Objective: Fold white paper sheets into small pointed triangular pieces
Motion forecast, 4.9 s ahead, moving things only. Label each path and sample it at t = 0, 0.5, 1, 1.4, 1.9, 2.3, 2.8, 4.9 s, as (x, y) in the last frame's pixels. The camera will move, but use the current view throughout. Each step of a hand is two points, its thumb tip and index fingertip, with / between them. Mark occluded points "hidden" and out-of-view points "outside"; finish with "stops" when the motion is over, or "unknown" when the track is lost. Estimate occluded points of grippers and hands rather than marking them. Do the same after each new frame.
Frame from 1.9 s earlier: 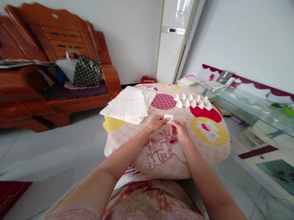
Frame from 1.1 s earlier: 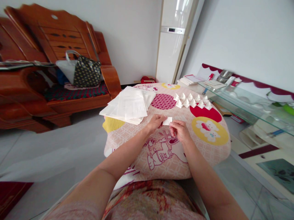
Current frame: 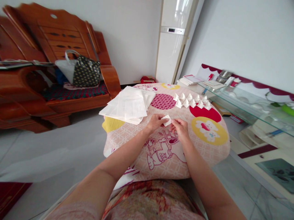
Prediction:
small folded white paper: (167, 120) (167, 124) (166, 125) (167, 122) (168, 120) (168, 120) (169, 122) (168, 129)
left hand: (171, 119)/(168, 122) (169, 120)/(167, 121) (168, 119)/(165, 120) (168, 120)/(169, 119) (169, 121)/(170, 118) (169, 123)/(170, 118) (169, 126)/(171, 118) (165, 129)/(166, 130)

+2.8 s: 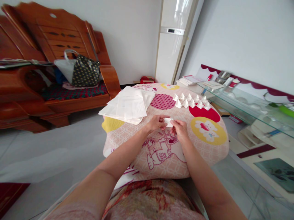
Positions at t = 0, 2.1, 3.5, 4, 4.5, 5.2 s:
small folded white paper: (169, 122) (168, 129) (166, 130) (168, 130) (169, 122) (170, 121)
left hand: (169, 126)/(170, 118) (165, 129)/(165, 130) (165, 128)/(163, 128) (168, 127)/(167, 125) (171, 120)/(169, 120) (167, 112)/(169, 122)

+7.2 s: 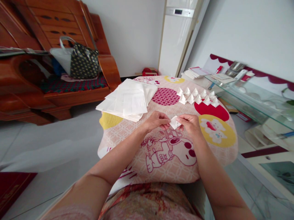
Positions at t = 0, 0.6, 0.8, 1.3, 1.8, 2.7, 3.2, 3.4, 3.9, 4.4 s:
left hand: (172, 122)/(170, 124) (172, 114)/(170, 122) (174, 121)/(168, 124) (176, 120)/(169, 123) (173, 117)/(167, 121) (176, 119)/(168, 123) (175, 116)/(167, 122) (174, 116)/(165, 123) (172, 115)/(167, 118) (171, 117)/(168, 119)

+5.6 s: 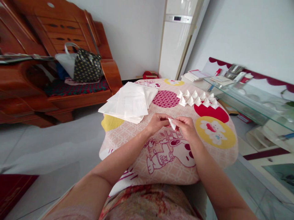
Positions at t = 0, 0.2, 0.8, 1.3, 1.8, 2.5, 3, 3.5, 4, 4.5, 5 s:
left hand: (174, 122)/(174, 122) (172, 117)/(174, 118) (170, 122)/(172, 118) (168, 123)/(171, 118) (169, 126)/(172, 120) (169, 126)/(173, 121) (170, 126)/(172, 120) (166, 123)/(169, 116) (168, 123)/(171, 116) (170, 124)/(173, 117) (171, 124)/(173, 116)
right hand: (172, 120)/(173, 126) (171, 122)/(172, 126) (171, 124)/(171, 126) (171, 123)/(170, 126) (171, 124)/(172, 127) (172, 125)/(173, 127) (171, 123)/(173, 126) (172, 121)/(173, 128) (171, 124)/(174, 128) (170, 126)/(173, 129) (172, 127)/(176, 130)

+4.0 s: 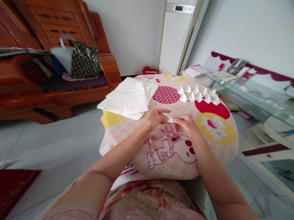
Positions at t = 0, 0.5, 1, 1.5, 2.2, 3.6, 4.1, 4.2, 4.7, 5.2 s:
left hand: (168, 119)/(171, 112) (170, 120)/(173, 113) (171, 120)/(174, 113) (171, 119)/(173, 113) (171, 123)/(172, 118) (174, 118)/(168, 124) (170, 111)/(169, 114) (170, 111)/(169, 113) (168, 112)/(167, 112) (165, 119)/(167, 119)
right hand: (172, 120)/(174, 124) (170, 122)/(173, 125) (173, 123)/(176, 126) (172, 119)/(174, 125) (172, 121)/(176, 125) (174, 119)/(176, 123) (171, 118)/(171, 117) (171, 119)/(170, 117) (174, 116)/(172, 113) (170, 123)/(169, 125)

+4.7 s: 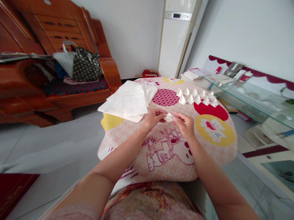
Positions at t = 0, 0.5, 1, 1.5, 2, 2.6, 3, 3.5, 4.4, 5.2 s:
small folded white paper: (169, 117) (167, 124) (168, 126) (168, 126) (167, 125) (167, 125) (166, 124) (166, 126) (167, 122) (169, 118)
left hand: (168, 114)/(167, 114) (164, 121)/(166, 121) (166, 125)/(168, 124) (164, 123)/(166, 123) (161, 122)/(166, 123) (160, 122)/(164, 122) (162, 121)/(162, 123) (162, 124)/(163, 123) (160, 118)/(165, 114) (161, 116)/(166, 110)
right hand: (173, 118)/(171, 115) (170, 125)/(169, 126) (169, 124)/(169, 126) (172, 124)/(171, 126) (174, 124)/(169, 126) (175, 124)/(170, 126) (170, 124)/(174, 130) (171, 126)/(171, 129) (172, 123)/(172, 127) (175, 119)/(172, 120)

